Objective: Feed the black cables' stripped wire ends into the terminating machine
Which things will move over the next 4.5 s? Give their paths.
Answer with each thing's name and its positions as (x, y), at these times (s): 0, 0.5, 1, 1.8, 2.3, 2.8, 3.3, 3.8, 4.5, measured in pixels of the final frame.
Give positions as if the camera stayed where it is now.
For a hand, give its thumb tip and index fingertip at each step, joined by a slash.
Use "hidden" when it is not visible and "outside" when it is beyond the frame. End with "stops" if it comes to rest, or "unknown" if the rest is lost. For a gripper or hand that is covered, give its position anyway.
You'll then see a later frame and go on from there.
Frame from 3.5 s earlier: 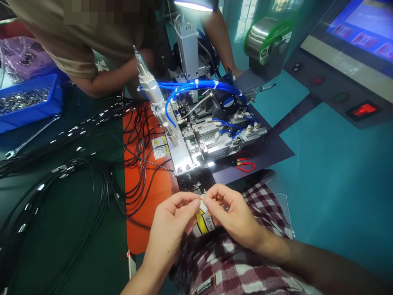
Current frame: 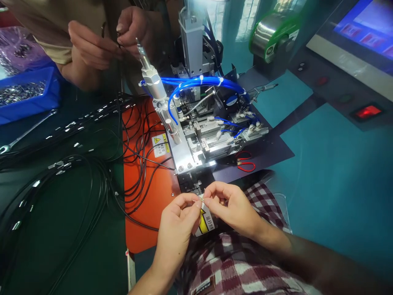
black cable with stripped end: (133, 220) (134, 219) (135, 218) (134, 220) (136, 220) (139, 218) (141, 214) stops
left hand: (202, 200)/(201, 203) (201, 198)/(200, 203) (202, 198)/(201, 203) (203, 201)/(201, 207) (202, 198)/(199, 197) (186, 194)/(197, 185) stops
right hand: (203, 201)/(204, 202) (201, 201)/(204, 201) (203, 200)/(205, 204) (205, 197)/(208, 203) (205, 190)/(211, 198) (200, 178)/(204, 183) (199, 176)/(204, 182) (200, 177)/(204, 183) (202, 178)/(205, 183)

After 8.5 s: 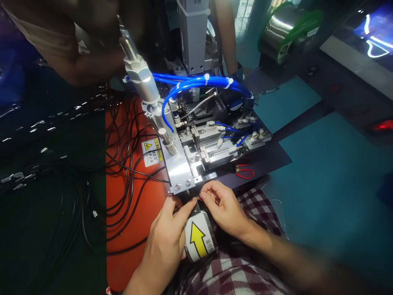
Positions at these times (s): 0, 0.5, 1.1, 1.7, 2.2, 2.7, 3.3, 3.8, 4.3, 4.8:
left hand: (181, 215)/(196, 198) (182, 217)/(195, 201) (183, 216)/(196, 200) (184, 214)/(195, 203) (183, 214)/(195, 202) (185, 213)/(196, 202) (185, 212)/(195, 201) (184, 213)/(193, 201) (184, 214)/(194, 201) (177, 212)/(187, 205)

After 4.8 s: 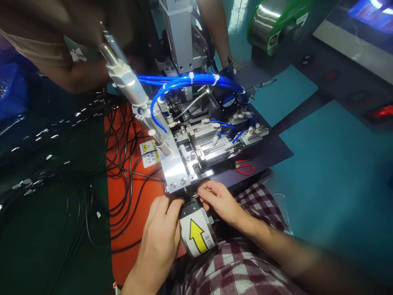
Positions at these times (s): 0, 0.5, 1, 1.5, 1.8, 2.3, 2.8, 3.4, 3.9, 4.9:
black cable with stripped end: (127, 247) (128, 247) (130, 247) (131, 246) (132, 248) (134, 244) (128, 240) (123, 213) stops
left hand: (176, 210)/(186, 203) (174, 214)/(185, 206) (182, 214)/(192, 200) (184, 213)/(196, 197) (184, 212)/(195, 196) (182, 217)/(190, 200) (164, 243)/(161, 216) (159, 217)/(158, 193) outside (190, 270)/(197, 237)
right hand: (196, 188)/(200, 197) (196, 188)/(200, 196) (197, 188)/(200, 195) (197, 190)/(201, 197) (197, 188)/(201, 197) (197, 188)/(200, 194) (197, 189)/(200, 196) (243, 190)/(237, 193) (243, 204)/(238, 203) (193, 269)/(196, 251)

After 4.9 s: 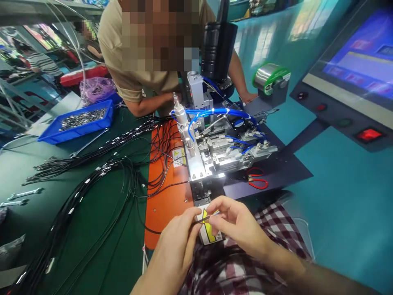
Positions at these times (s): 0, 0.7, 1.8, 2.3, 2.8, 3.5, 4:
black cable with stripped end: (146, 227) (158, 208) (160, 211) (161, 203) stops
left hand: (201, 229)/(208, 210) (212, 202)/(214, 195) (212, 206)/(208, 197) (209, 199)/(208, 207) (210, 201)/(211, 208) (209, 199)/(210, 207) (211, 202)/(211, 204)
right hand: (204, 218)/(207, 216) (220, 191)/(219, 198) (213, 204)/(215, 211) (210, 209)/(211, 215) (213, 200)/(215, 204) stops

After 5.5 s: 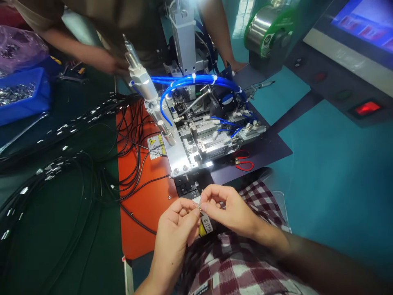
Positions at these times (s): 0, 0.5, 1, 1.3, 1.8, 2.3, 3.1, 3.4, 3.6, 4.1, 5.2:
left hand: (200, 206)/(197, 213) (201, 207)/(198, 207) (196, 202)/(197, 213) (196, 204)/(196, 214) (195, 202)/(195, 212) (201, 208)/(199, 217) (202, 206)/(199, 212) (199, 205)/(198, 214) (200, 205)/(198, 214) (200, 207)/(200, 212) (185, 194)/(193, 185)
right hand: (198, 207)/(202, 208) (199, 203)/(203, 208) (201, 200)/(205, 205) (202, 202)/(206, 206) (199, 206)/(202, 208) (203, 209)/(207, 214) (202, 205)/(205, 211) (200, 203)/(200, 206) (199, 204)/(199, 207) (199, 201)/(206, 208) (197, 179)/(201, 185)

